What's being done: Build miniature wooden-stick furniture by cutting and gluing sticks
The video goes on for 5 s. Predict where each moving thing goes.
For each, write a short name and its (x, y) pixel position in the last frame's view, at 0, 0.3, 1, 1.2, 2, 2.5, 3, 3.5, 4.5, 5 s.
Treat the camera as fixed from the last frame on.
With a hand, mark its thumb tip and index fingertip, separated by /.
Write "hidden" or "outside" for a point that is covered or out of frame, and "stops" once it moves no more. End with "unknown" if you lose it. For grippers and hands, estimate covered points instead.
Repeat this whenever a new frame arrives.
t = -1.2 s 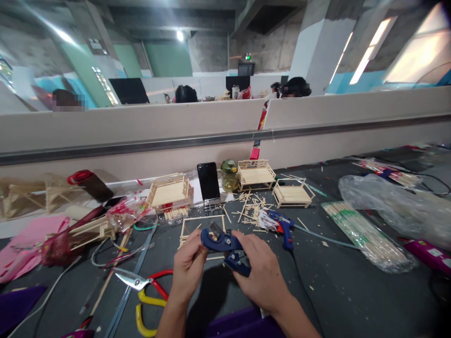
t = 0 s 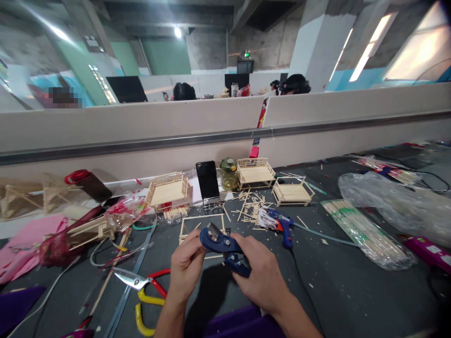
blue-handled cutter: (227, 247) (229, 250) (245, 243) (238, 251) (236, 271) stops
thin wooden stick: hidden hidden (210, 236) (210, 240) (198, 244) (199, 244) (201, 245) (200, 246) (203, 246) (207, 244)
left hand: (209, 244)/(217, 250) (209, 242)/(218, 244) (207, 241)/(214, 233) (206, 243)/(210, 230) (179, 250)/(180, 239) (184, 251)/(182, 234) (184, 250)/(182, 235) (183, 249)/(181, 234) (186, 248)/(182, 235) (194, 246)/(189, 233)
right hand: (241, 267)/(230, 237) (236, 267)/(226, 250) (243, 245)/(256, 234) (242, 248)/(238, 232) (214, 249)/(212, 251) (216, 248)/(213, 250) (219, 250)/(218, 247) (221, 249)/(218, 251) (223, 246)/(219, 240) (230, 238)/(226, 240)

